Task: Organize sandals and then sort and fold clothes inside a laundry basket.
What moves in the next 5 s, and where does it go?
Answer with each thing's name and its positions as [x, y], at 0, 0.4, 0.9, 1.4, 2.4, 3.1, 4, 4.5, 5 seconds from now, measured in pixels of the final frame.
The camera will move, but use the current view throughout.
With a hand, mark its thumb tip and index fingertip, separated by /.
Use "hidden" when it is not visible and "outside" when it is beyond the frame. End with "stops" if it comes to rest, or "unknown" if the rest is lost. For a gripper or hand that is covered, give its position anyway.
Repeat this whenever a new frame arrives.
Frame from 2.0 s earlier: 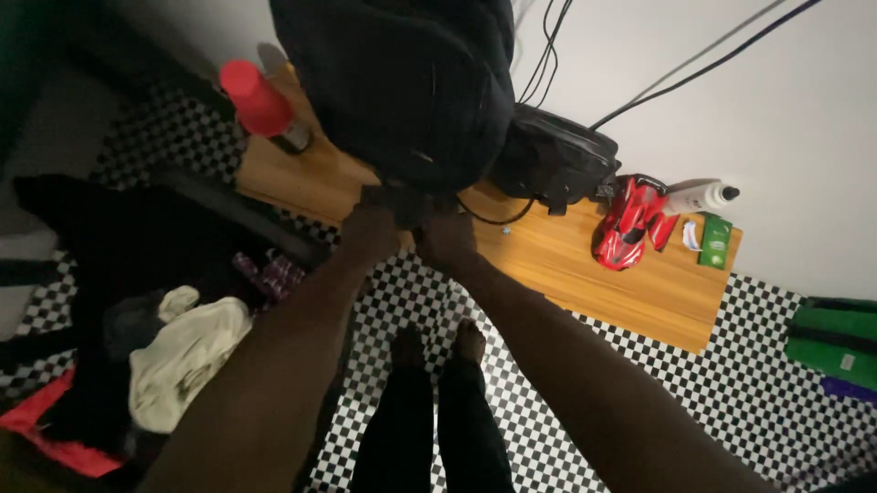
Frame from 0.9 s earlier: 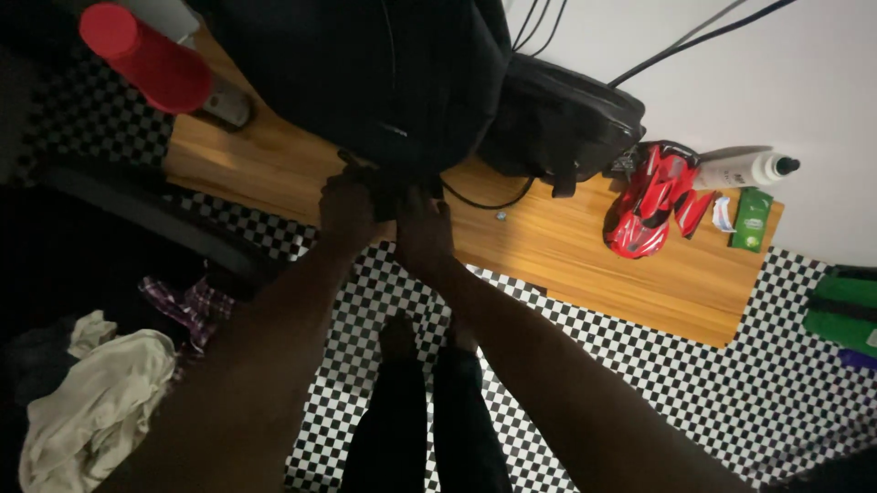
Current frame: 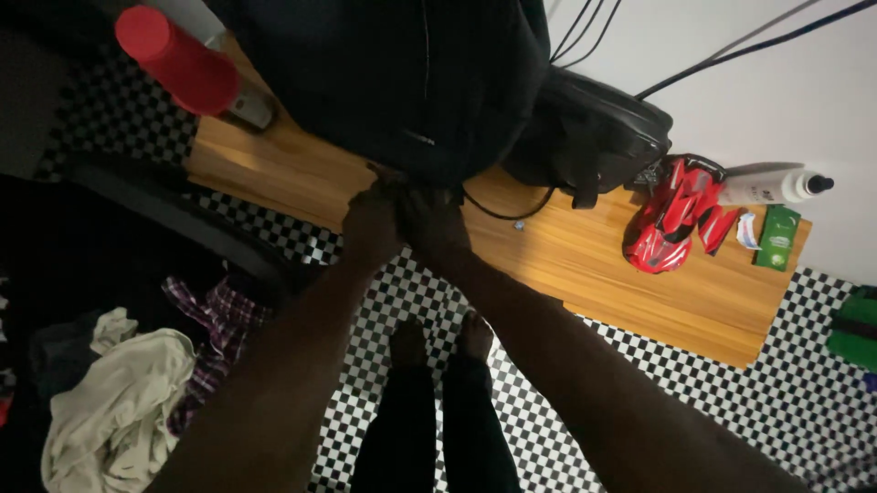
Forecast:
small flat black pouch: [401, 203] [401, 213] [401, 211] [410, 206] [410, 206] [410, 206] [410, 206] [414, 203] [421, 202]
black backpack: [404, 68] [396, 14] outside hidden hidden outside outside [407, 35] [407, 35]
left hand: [410, 213]/[395, 212] [400, 178]/[382, 177] [388, 101]/[334, 37] [328, 3]/outside [310, 46]/outside outside [408, 171]/[400, 83] [417, 206]/[398, 160] [412, 224]/[391, 172]
right hand: [407, 232]/[398, 190] [393, 222]/[397, 187] [413, 210]/[420, 187] [480, 100]/[511, 97] [464, 106]/[527, 3] outside [456, 140]/[467, 135] [427, 228]/[429, 199] [432, 216]/[427, 176]

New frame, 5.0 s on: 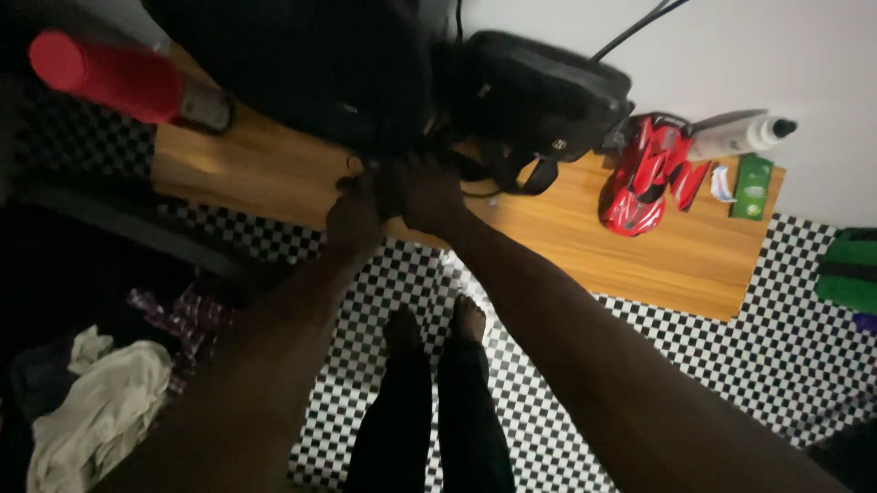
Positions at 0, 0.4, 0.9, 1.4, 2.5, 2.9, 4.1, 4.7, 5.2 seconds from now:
small flat black pouch: [391, 192] [408, 185] [425, 166] [424, 167] [417, 170] stops
purple plaid shorts: [189, 325] [189, 325] [189, 325] [189, 325] [189, 325] [189, 325] [216, 306] [218, 303] [184, 399]
left hand: [382, 213]/[355, 164] [422, 206]/[392, 168] [438, 180]/[400, 154] [439, 209]/[423, 183] [509, 244]/[497, 223] [475, 263]/[448, 247] [161, 414]/[141, 402] [154, 426]/[139, 420] outside
right hand: [403, 204]/[392, 165] [436, 193]/[426, 155] [441, 198]/[449, 157] [517, 214]/[535, 193] [567, 255]/[582, 234] [503, 257]/[517, 232] outside/[64, 472] outside/[143, 462] outside

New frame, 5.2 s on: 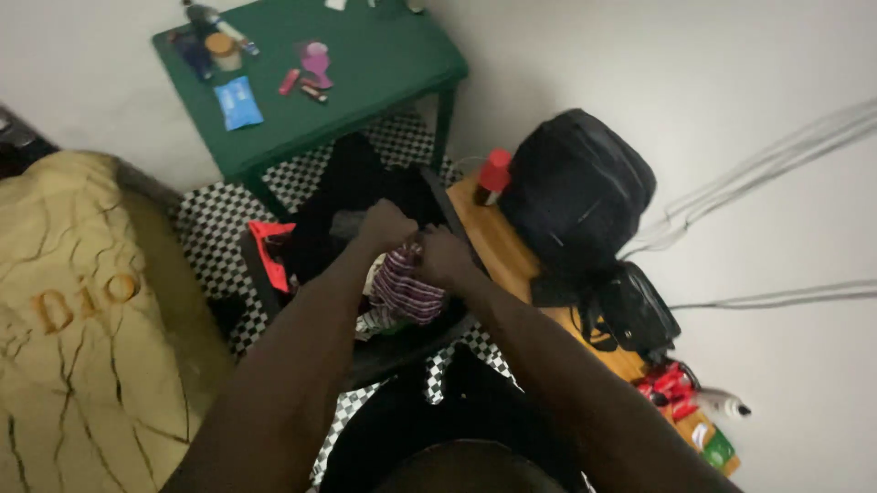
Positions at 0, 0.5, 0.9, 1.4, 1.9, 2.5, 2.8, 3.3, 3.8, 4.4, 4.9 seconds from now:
purple plaid shorts: [408, 283] [408, 268] [408, 238] [376, 228] [362, 225] [343, 249] [357, 253] [367, 239] [364, 231] [344, 204] [349, 233]
left hand: [408, 232]/[394, 238] [393, 209]/[365, 211] [371, 232]/[349, 224] [394, 268]/[341, 199] [334, 227]/[320, 224] [312, 225]/[297, 238] [361, 230]/[331, 228] [359, 260]/[355, 246] [306, 226]/[303, 226] [251, 183]/[250, 195] [261, 259]/[256, 215]
right hand: [411, 273]/[422, 250] [401, 223]/[404, 225] [385, 189]/[390, 190] [373, 205]/[378, 211] [361, 219]/[368, 201] [329, 262]/[324, 234] [372, 232]/[366, 233] [384, 208]/[393, 219] [391, 222]/[401, 215] [407, 175]/[414, 176] [383, 153]/[380, 175]

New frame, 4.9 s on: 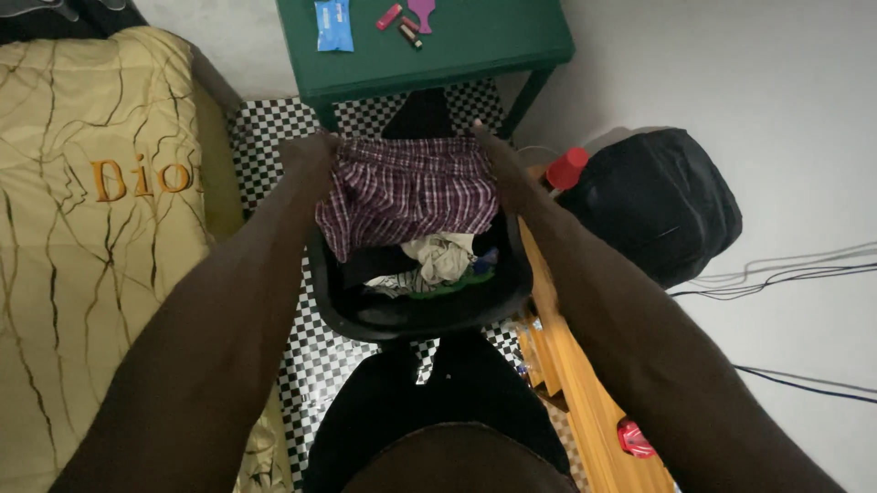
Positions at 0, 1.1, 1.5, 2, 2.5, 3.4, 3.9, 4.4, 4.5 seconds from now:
purple plaid shorts: [408, 192] [422, 213] [419, 191] [414, 189] [417, 205] [421, 231] [425, 235] [420, 216] [418, 216]
left hand: [322, 193]/[328, 149] [411, 136]/[412, 157] [395, 163]/[400, 164] [377, 131]/[388, 143] [384, 146]/[379, 152] [405, 207]/[390, 204] [396, 230]/[386, 214] [377, 178]/[378, 185] [373, 176]/[378, 182]
right hand: [480, 125]/[465, 145] [418, 160]/[429, 164] [395, 208]/[410, 185] [427, 196]/[458, 152] [441, 170]/[447, 185] [445, 202]/[461, 170] [454, 222]/[454, 201] [452, 194]/[453, 196] [448, 206]/[450, 207]

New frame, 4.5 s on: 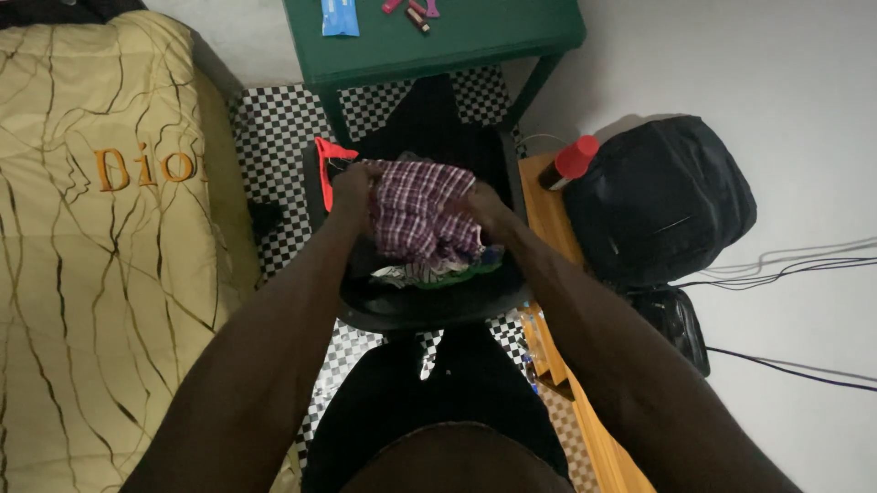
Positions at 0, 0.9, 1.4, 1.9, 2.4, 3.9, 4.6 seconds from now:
purple plaid shorts: [422, 210] [372, 182] [344, 198] [388, 175] [402, 234] stops
cream garment: [443, 240] [427, 211] [419, 207] [432, 199] [457, 204] [499, 194] [497, 167]
left hand: [375, 169]/[380, 175] [346, 185]/[327, 171] [324, 198]/[321, 198] [364, 191]/[372, 186] [394, 276]/[381, 241] [432, 159]/[424, 155] [371, 85]/[374, 92]
right hand: [452, 199]/[454, 200] [436, 214]/[451, 204] [420, 263]/[426, 248] [479, 190]/[495, 215] [476, 222]/[484, 231] [481, 207]/[493, 219] [510, 196]/[520, 216]

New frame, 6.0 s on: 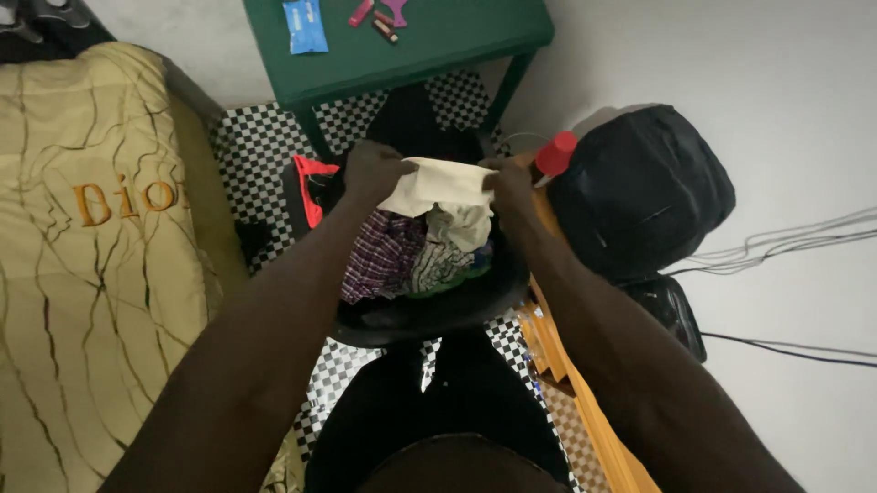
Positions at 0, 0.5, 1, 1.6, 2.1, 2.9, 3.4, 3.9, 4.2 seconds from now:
cream garment: [445, 196] [438, 177] [445, 207] [438, 226] [428, 206] [411, 181] [423, 197] [441, 210] [433, 195]
left hand: [415, 166]/[401, 167] [419, 116]/[420, 127] [396, 122]/[441, 147] [412, 181]/[416, 180] [340, 176]/[338, 153] [297, 160]/[294, 154] [345, 144]/[338, 143] [416, 160]/[399, 144] [416, 163]/[416, 156]
right hand: [483, 179]/[477, 166] [477, 160]/[469, 159] [486, 142]/[453, 156] [457, 186]/[456, 174] [500, 134]/[498, 138] [499, 129]/[502, 130] [478, 121]/[478, 134] [437, 155]/[427, 158] [445, 166]/[444, 175]

